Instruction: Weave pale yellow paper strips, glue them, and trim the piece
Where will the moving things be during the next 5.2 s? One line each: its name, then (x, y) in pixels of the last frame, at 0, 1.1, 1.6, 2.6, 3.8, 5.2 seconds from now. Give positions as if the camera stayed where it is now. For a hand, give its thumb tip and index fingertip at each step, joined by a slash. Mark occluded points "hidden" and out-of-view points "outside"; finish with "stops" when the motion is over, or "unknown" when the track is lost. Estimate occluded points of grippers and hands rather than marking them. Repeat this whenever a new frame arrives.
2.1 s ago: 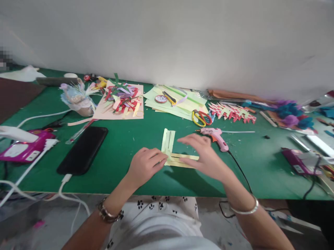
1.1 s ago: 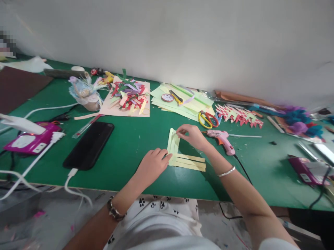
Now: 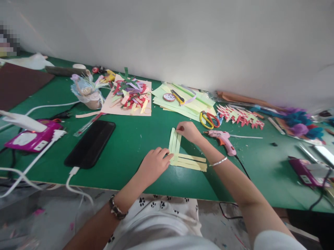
woven pale yellow paper strips: (178, 155) (177, 155) (178, 156) (177, 155) (181, 155) (179, 118)
left hand: (167, 161)/(171, 157) (167, 161)/(171, 157) (167, 161)/(171, 157) (167, 161)/(171, 157) (173, 158)/(173, 140) (169, 135)/(178, 129)
right hand: (178, 131)/(177, 132) (180, 140)/(174, 142) (176, 149)/(172, 151) (178, 132)/(174, 133) (199, 152)/(195, 151) (220, 154)/(214, 155)

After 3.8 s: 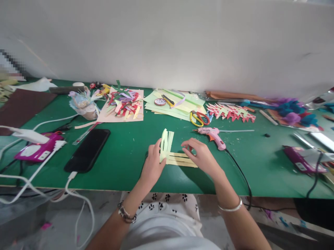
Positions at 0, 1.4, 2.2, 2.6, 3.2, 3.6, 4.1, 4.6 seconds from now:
woven pale yellow paper strips: (170, 153) (160, 119) (161, 154) (163, 152) (161, 153) (160, 154) stops
pink hot glue gun: (212, 134) (212, 134) (212, 134) (211, 133) (225, 128) (216, 135) (215, 137) (186, 152)
left hand: (163, 157)/(162, 140) (151, 134)/(161, 129) (162, 166)/(162, 158) (161, 160)/(163, 161) (154, 154)/(158, 156) (154, 152)/(155, 159) (152, 155)/(156, 157) (147, 152)/(152, 153)
right hand: (185, 149)/(181, 148) (203, 148)/(199, 149) (216, 145)/(222, 138) (213, 141)/(217, 138) (227, 139)/(228, 134) (219, 145)/(218, 141) (211, 150)/(216, 148) (186, 164)/(192, 153)

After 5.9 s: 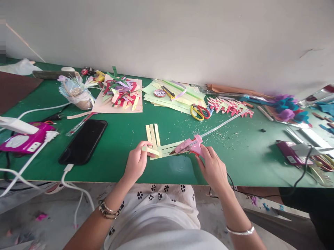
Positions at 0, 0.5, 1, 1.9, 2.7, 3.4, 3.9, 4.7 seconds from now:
pink hot glue gun: (191, 145) (201, 144) (210, 144) (192, 146) (210, 143) (198, 125) stops
left hand: (148, 145)/(152, 146) (148, 145)/(152, 147) (147, 144)/(152, 147) (147, 145)/(152, 147) (148, 145)/(152, 147) (148, 146)/(153, 147) (158, 157)/(157, 147) (156, 160)/(159, 161)
right hand: (198, 155)/(198, 147) (207, 155)/(208, 147) (215, 154)/(217, 146) (199, 156)/(199, 146) (217, 155)/(217, 145) (197, 129)/(202, 122) (167, 146)/(164, 143) (188, 149)/(184, 148)

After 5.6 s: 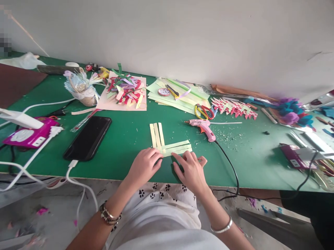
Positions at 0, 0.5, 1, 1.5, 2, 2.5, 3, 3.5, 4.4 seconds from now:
pink hot glue gun: (203, 126) (203, 126) (203, 126) (203, 125) (209, 120) (212, 120) (212, 118) (200, 130) (211, 131)
left hand: (160, 159)/(163, 160) (160, 158)/(163, 160) (160, 159)/(163, 160) (180, 147)/(182, 140) (185, 141)/(187, 139) (182, 137)/(186, 133) (150, 142)/(154, 134) (137, 146)/(142, 141) (173, 145)/(173, 143)
right hand: (175, 162)/(172, 154) (202, 153)/(198, 149) (195, 156)/(192, 151) (205, 135)/(210, 129) (211, 130)/(210, 126) (212, 129)/(212, 125) (209, 128)/(211, 128) (197, 141)/(205, 135) (205, 140)/(210, 145)

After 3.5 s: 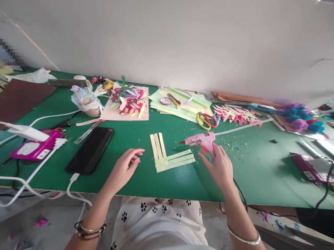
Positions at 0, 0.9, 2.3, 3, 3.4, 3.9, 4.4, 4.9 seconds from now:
pink hot glue gun: (204, 141) (216, 141) (202, 145) (187, 151) (189, 150) (198, 149) (208, 148) (215, 148)
left hand: (140, 157)/(144, 152) (176, 156)/(176, 154) (151, 157)/(161, 152) (149, 159)/(157, 156) (150, 158)/(157, 156) stops
right hand: (201, 152)/(209, 145) (209, 151)/(215, 156) (198, 156)/(203, 152) (191, 162)/(193, 152) (196, 161)/(196, 152) (205, 159)/(205, 150) (214, 159)/(215, 150) (221, 159)/(222, 150)

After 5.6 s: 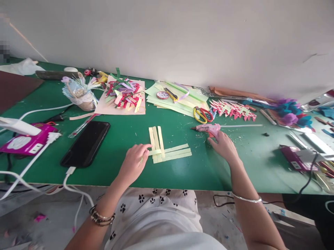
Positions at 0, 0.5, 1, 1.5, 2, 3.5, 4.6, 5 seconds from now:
left hand: (148, 150)/(152, 148) (169, 153)/(168, 142) (158, 158)/(161, 153) (157, 159)/(163, 156) (156, 159)/(163, 157) (160, 160)/(164, 149) (162, 159)/(162, 150) (161, 160)/(162, 152)
right hand: (210, 138)/(214, 136) (167, 147)/(161, 143) (185, 144)/(181, 140) (186, 145)/(181, 142) (186, 146)/(180, 142) (172, 159)/(168, 152) (174, 158)/(171, 151) (175, 157)/(172, 148)

